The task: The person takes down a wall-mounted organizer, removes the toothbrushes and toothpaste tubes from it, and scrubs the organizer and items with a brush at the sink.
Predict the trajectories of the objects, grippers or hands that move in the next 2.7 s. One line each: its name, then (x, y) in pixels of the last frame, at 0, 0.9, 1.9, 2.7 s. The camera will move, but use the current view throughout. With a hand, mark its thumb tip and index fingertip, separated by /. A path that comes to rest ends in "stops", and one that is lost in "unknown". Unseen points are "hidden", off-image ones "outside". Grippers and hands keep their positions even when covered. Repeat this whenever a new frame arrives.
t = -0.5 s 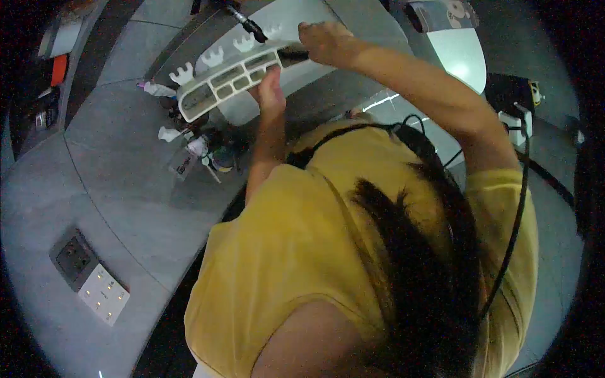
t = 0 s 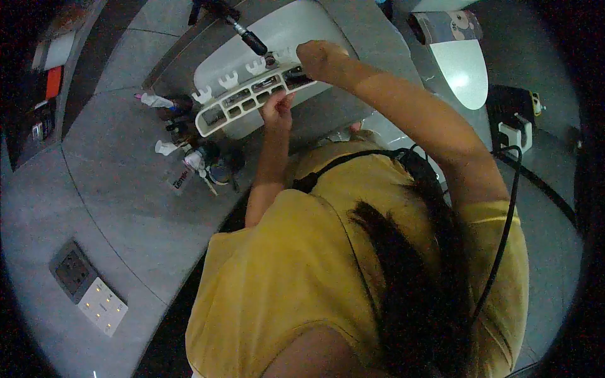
white plastic toothbrush organizer: (255, 92) (246, 90) (227, 104) (212, 111)
narrow cleaning brush with black bristles: (297, 74) (283, 70) (365, 51) (346, 56)
left hand: (282, 95)/(279, 92) (276, 85)/(268, 78) (258, 100)/(252, 90) (249, 110)/(236, 96)
right hand: (307, 65)/(308, 61) (307, 77)/(302, 74) (392, 59)/(400, 57) (376, 68)/(382, 65)

